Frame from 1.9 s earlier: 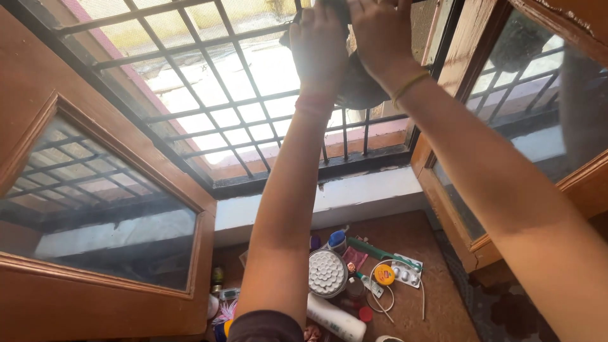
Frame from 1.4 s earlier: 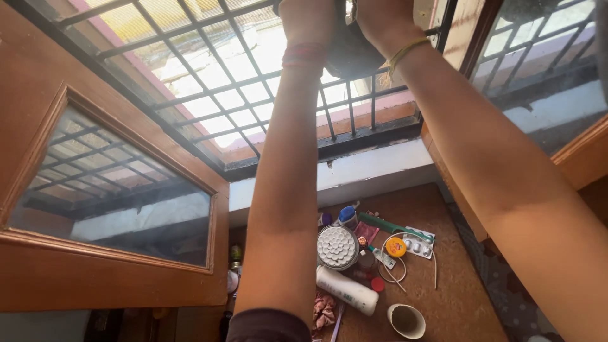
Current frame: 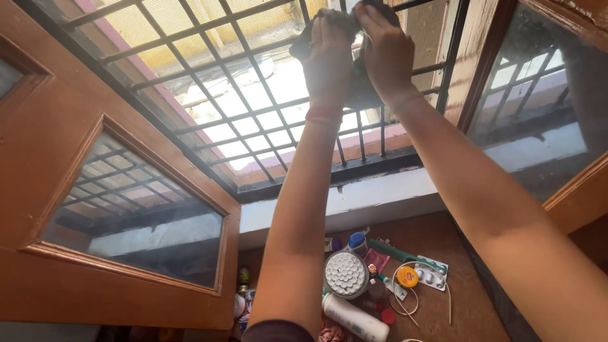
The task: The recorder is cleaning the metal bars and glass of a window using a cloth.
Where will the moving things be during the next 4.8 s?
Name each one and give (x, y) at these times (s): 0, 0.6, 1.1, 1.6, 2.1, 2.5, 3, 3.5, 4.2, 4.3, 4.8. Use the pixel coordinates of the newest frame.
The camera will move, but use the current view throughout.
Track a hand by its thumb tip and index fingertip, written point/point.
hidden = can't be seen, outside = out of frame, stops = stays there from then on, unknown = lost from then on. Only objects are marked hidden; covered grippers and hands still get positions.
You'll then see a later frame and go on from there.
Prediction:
dark cleaning cloth: (353, 57) (383, 51) (389, 61) (383, 64) (372, 61) (368, 33) (370, 44) (375, 44) (370, 46) (372, 35) (385, 4)
left hand: (335, 41)/(328, 13) (387, 52)/(382, 21) (373, 47)/(369, 23) (373, 45)/(367, 25) (343, 18)/(336, 10) (353, 10)/(347, 12) (346, 13)/(343, 20) (352, 9)/(345, 13) (342, 7)/outside outside outside
right hand: (371, 29)/(357, 8) (400, 26)/outside (412, 15)/(406, 7) (425, 2)/outside outside outside outside/(387, 1) outside outside outside outside

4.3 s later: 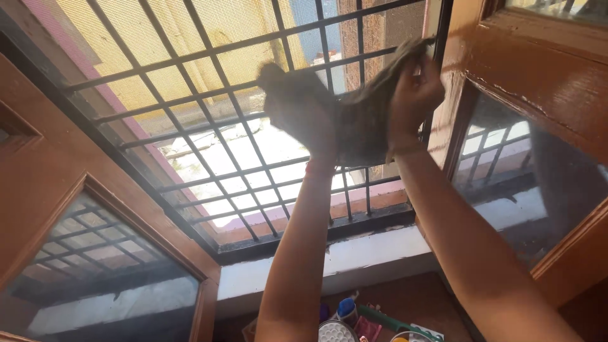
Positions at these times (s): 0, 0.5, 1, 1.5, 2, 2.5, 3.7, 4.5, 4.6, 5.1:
dark cleaning cloth: (353, 119) (364, 93) (365, 97) (386, 104) (342, 112) (331, 116) (356, 107) (292, 126) (275, 119) (269, 134)
left hand: (329, 82)/(323, 75) (352, 73)/(350, 48) (354, 79)/(354, 61) (365, 73)/(362, 60) (327, 94)/(326, 71) (308, 92)/(298, 66) (333, 61)/(335, 62) (262, 100)/(254, 75) (260, 102)/(254, 76) (224, 112)/(208, 82)
right hand: (408, 57)/(413, 49) (374, 61)/(374, 43) (384, 66)/(382, 56) (419, 57)/(421, 49) (361, 76)/(366, 50) (364, 78)/(355, 56) (360, 70)/(357, 65) (306, 76)/(302, 57) (281, 82)/(274, 63) (307, 83)/(311, 81)

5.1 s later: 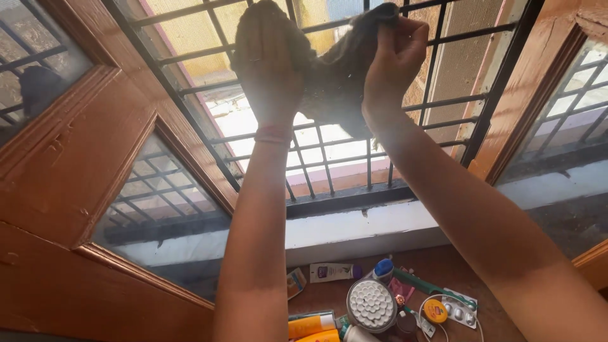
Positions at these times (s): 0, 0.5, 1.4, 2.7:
dark cleaning cloth: (331, 81) (325, 69) (324, 62) (279, 61)
left hand: (283, 56)/(272, 19) (304, 54)/(292, 31) (296, 50)/(293, 33) (252, 30)/(258, 31)
right hand: (381, 24)/(385, 21) (341, 47)/(342, 17) (344, 40)/(345, 17) (280, 42)/(278, 26)

